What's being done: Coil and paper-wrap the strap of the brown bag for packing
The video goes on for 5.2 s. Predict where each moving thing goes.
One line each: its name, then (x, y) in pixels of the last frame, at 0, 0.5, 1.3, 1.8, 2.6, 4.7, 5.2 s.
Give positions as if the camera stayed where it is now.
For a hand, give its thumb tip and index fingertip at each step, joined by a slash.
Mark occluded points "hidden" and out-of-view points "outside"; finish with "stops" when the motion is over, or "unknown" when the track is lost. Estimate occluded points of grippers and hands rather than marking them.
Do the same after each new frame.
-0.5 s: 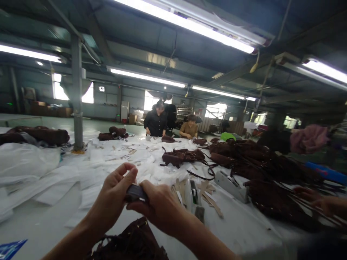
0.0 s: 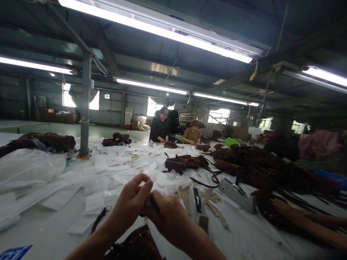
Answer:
long strap of the brown bag: (149, 204) (149, 202) (148, 199) (146, 184) (164, 180) hidden (144, 176)
left hand: (153, 181)/(149, 187) (165, 186)/(162, 194) (144, 172)/(143, 179) (140, 159)/(140, 166) (178, 168)/(173, 168) unknown
right hand: (143, 210)/(149, 211) (153, 209)/(156, 209) (146, 205)/(152, 204) (149, 188)/(151, 195) (160, 187)/(163, 186) unknown

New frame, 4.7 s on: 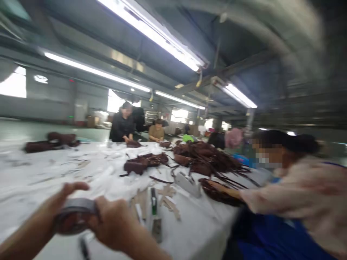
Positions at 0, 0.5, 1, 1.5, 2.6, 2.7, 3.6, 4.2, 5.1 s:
long strap of the brown bag: hidden (51, 200) (56, 192) (50, 210) outside outside (20, 226) (17, 223) (50, 240)

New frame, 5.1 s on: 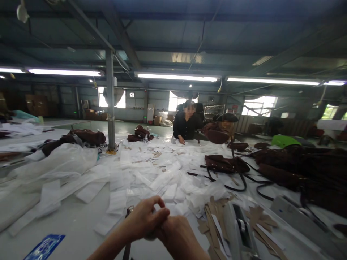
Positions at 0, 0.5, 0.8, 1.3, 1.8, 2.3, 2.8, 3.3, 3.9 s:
long strap of the brown bag: (152, 233) (157, 213) (157, 226) (152, 211) (160, 213) (160, 225) (149, 232) (156, 251) (159, 259)
left hand: (166, 207)/(163, 207) (151, 190)/(153, 196) (160, 200)/(157, 204) (152, 188)/(148, 196) (153, 197)/(154, 209) (163, 215)/(163, 219) (150, 218)/(145, 234) (150, 235)/(150, 259) (154, 241)/outside
right hand: (157, 225)/(158, 222) (156, 217)/(160, 219) (153, 225)/(157, 218) (165, 200)/(166, 217) (164, 208)/(166, 217) (161, 221)/(166, 219) (174, 208)/(174, 200) (156, 245)/(159, 249) (160, 253)/(164, 255)

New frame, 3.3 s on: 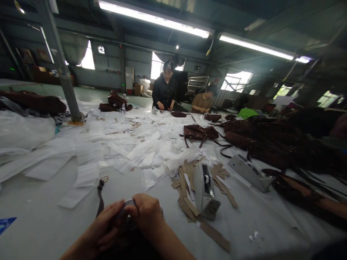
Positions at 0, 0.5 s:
right hand: (127, 209)/(133, 209) (132, 213)/(139, 210)

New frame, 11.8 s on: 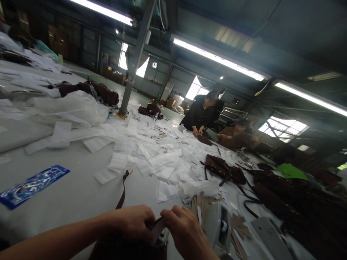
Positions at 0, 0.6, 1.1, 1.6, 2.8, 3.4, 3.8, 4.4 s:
long strap of the brown bag: (157, 233) (155, 228) (158, 233) (154, 225) (151, 223) (150, 229) (150, 229) (150, 224)
brown paper strip: (158, 227) (160, 216) (162, 218) (157, 211) (154, 209) (156, 212) (152, 211) (159, 209)
left hand: (149, 239)/(147, 238) (148, 235)/(150, 235) (148, 239)/(152, 240) (155, 230)/(155, 230) (150, 226)/(150, 221) (157, 218)/(150, 229) (155, 217)/(145, 229) (159, 228)/(158, 234)
right hand: (172, 220)/(162, 220) (169, 225)/(160, 218) (170, 215)/(169, 223) (157, 251)/(158, 231) (158, 233)/(152, 233) (159, 221)/(159, 219) (152, 232)/(152, 219) (154, 230)/(151, 216)

